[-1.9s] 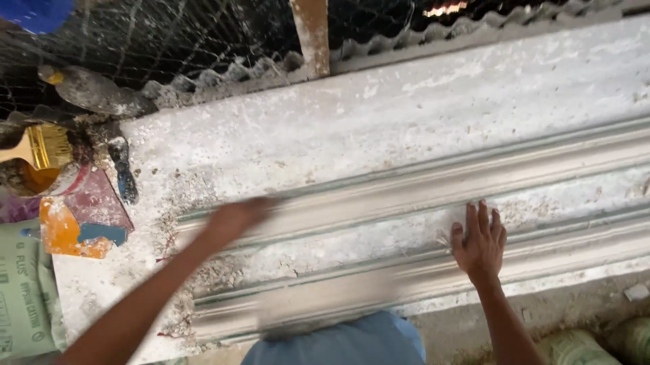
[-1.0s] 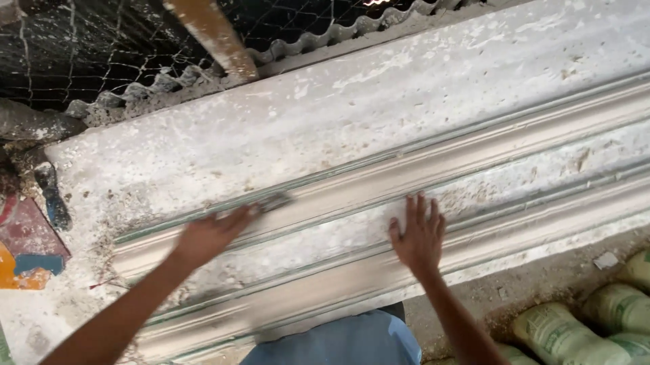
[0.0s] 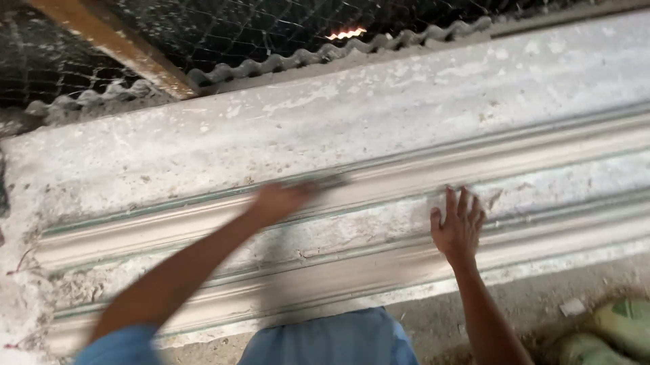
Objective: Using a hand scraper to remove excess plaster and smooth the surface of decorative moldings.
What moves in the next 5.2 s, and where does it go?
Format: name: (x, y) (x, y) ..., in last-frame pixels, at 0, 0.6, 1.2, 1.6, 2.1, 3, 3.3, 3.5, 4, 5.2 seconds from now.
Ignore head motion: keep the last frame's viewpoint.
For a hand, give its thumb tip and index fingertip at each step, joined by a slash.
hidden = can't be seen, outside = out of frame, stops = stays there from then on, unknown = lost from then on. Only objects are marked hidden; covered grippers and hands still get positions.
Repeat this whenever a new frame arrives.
plaster-crusted metal hand scraper: (323, 184) (270, 181) (450, 152) (342, 174) (526, 135) (572, 127) (458, 145) (551, 128) (613, 123) outside
left hand: (287, 184)/(304, 176) (260, 198)/(268, 184) (442, 174)/(444, 159) (319, 185)/(341, 177) (507, 151)/(523, 138) (569, 144)/(560, 134) (453, 160)/(451, 145) (537, 138)/(542, 119) (608, 143)/(612, 128) outside
right hand: (434, 210)/(449, 188) (437, 209)/(449, 187) (436, 210)/(448, 190) (439, 209)/(454, 187) (548, 197)/(562, 176) (612, 184)/(623, 163) (617, 178)/(630, 158) (612, 181)/(631, 159) outside outside

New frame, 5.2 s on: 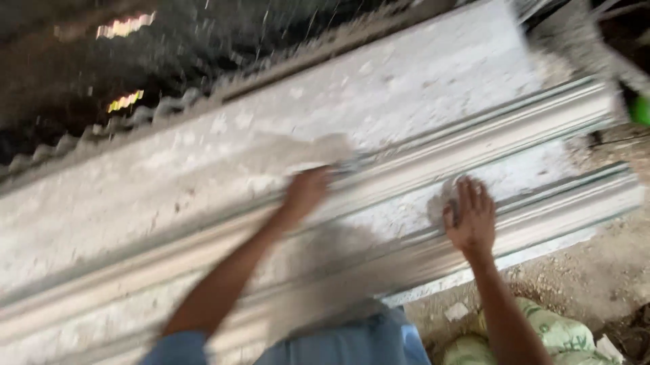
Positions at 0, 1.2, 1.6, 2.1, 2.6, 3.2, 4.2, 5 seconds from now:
plaster-crusted metal hand scraper: (345, 167) (416, 146) (459, 127) (497, 106) (463, 114) (570, 83) (429, 251) outside
left hand: (323, 182)/(332, 167) (401, 156)/(406, 147) (445, 137)/(451, 121) (483, 117)/(485, 105) (454, 128)/(453, 119) (562, 94)/(559, 92) (427, 282)/(416, 260) outside
right hand: (449, 204)/(460, 179) (477, 201)/(488, 173) (546, 160)/(560, 134) (547, 157)/(563, 129) (550, 157)/(567, 127) (554, 155)/(567, 127) (554, 167)/(547, 162) outside

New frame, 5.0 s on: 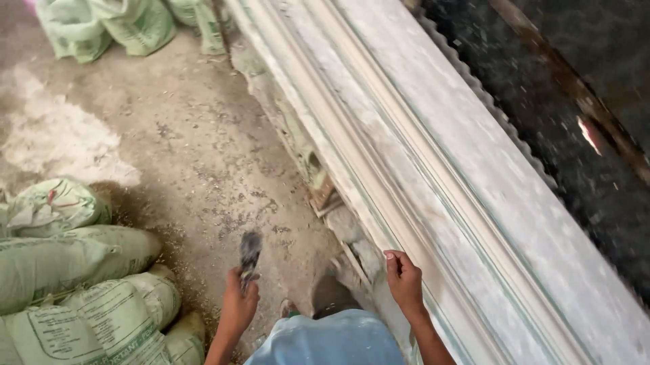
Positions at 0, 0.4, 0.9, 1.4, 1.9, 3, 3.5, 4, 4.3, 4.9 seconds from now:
plaster-crusted metal hand scraper: (248, 259) (241, 197) (281, 61) outside outside outside outside outside outside outside
left hand: (254, 283)/(249, 271) (238, 202)/(249, 221) (279, 64)/(282, 78) outside outside outside outside outside outside outside
right hand: (391, 257)/(386, 255) (335, 161)/(331, 161) (293, 60)/(296, 49) outside outside outside (287, 32)/(299, 28) (315, 61)/(322, 61) stops

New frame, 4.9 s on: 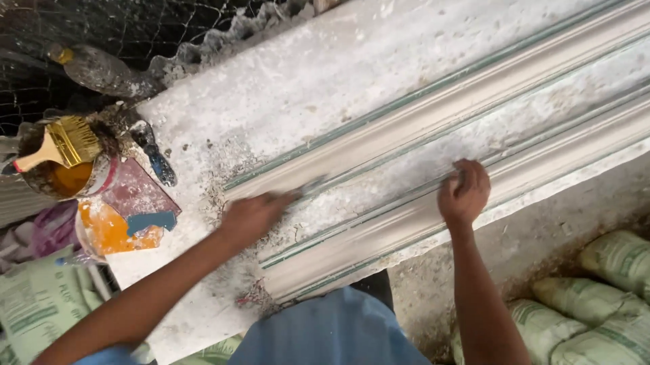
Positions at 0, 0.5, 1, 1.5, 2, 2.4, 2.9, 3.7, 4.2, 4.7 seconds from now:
plaster-crusted metal hand scraper: (305, 189) (295, 192) (306, 186) (398, 140) (336, 175) (514, 81) (436, 137) (546, 81) outside outside
left hand: (282, 213)/(294, 201) (267, 215)/(279, 203) (289, 201)/(300, 191) (388, 152)/(377, 163) (324, 193)/(324, 181) (497, 93)/(500, 85) (402, 166)/(433, 146) (544, 95)/(533, 87) outside (635, 57)/outside
right hand: (454, 175)/(456, 166) (450, 177)/(451, 168) (449, 173)/(451, 166) (444, 171)/(450, 160) (446, 170)/(455, 157) (443, 175)/(449, 163) (571, 119)/(579, 105) (567, 128)/(574, 111) outside outside

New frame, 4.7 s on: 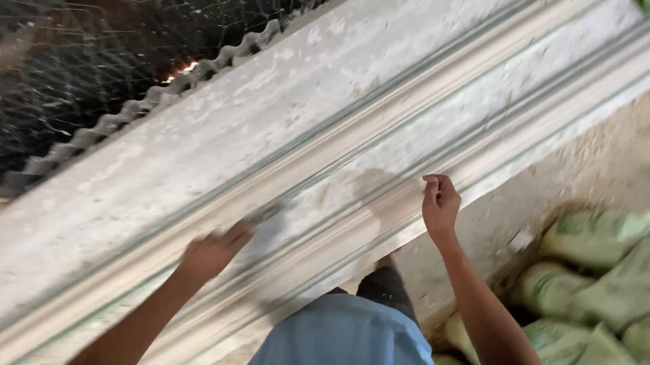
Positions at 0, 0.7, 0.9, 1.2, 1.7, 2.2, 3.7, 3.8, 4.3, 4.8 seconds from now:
plaster-crusted metal hand scraper: (260, 216) (315, 173) (408, 114) (371, 135) (418, 107) (450, 90) (541, 26) (544, 24) (567, 9) (575, 4)
left hand: (228, 243)/(252, 231) (300, 195)/(307, 182) (394, 136)/(397, 131) (364, 142)/(362, 147) (404, 121)/(406, 118) (433, 108)/(434, 101) (532, 34)/(524, 39) (537, 33)/(524, 40) (556, 18)/(549, 23) (557, 26)/(549, 29)
right hand: (435, 182)/(424, 183) (483, 120)/(481, 113) (482, 123)/(481, 116) (482, 123)/(481, 114) (485, 122)/(483, 116) (489, 119)/(487, 113) (628, 23)/(627, 15) stops

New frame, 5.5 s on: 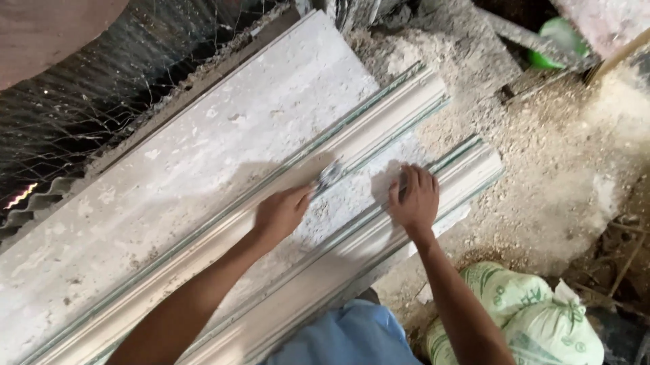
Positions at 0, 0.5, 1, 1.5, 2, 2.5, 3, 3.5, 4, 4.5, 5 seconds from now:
plaster-crusted metal hand scraper: (324, 179) (319, 184) (334, 172) (336, 170) (328, 176) (345, 167) (348, 162) (351, 162) (349, 162) (370, 148) (396, 126)
left hand: (306, 199)/(311, 194) (305, 203)/(308, 194) (315, 197)/(319, 188) (315, 197)/(318, 188) (317, 197)/(320, 187) (329, 189)/(332, 180) (329, 183)/(333, 174) (329, 185)/(334, 176) (331, 181)/(336, 172) (352, 166)/(357, 156) (388, 139)/(385, 136)

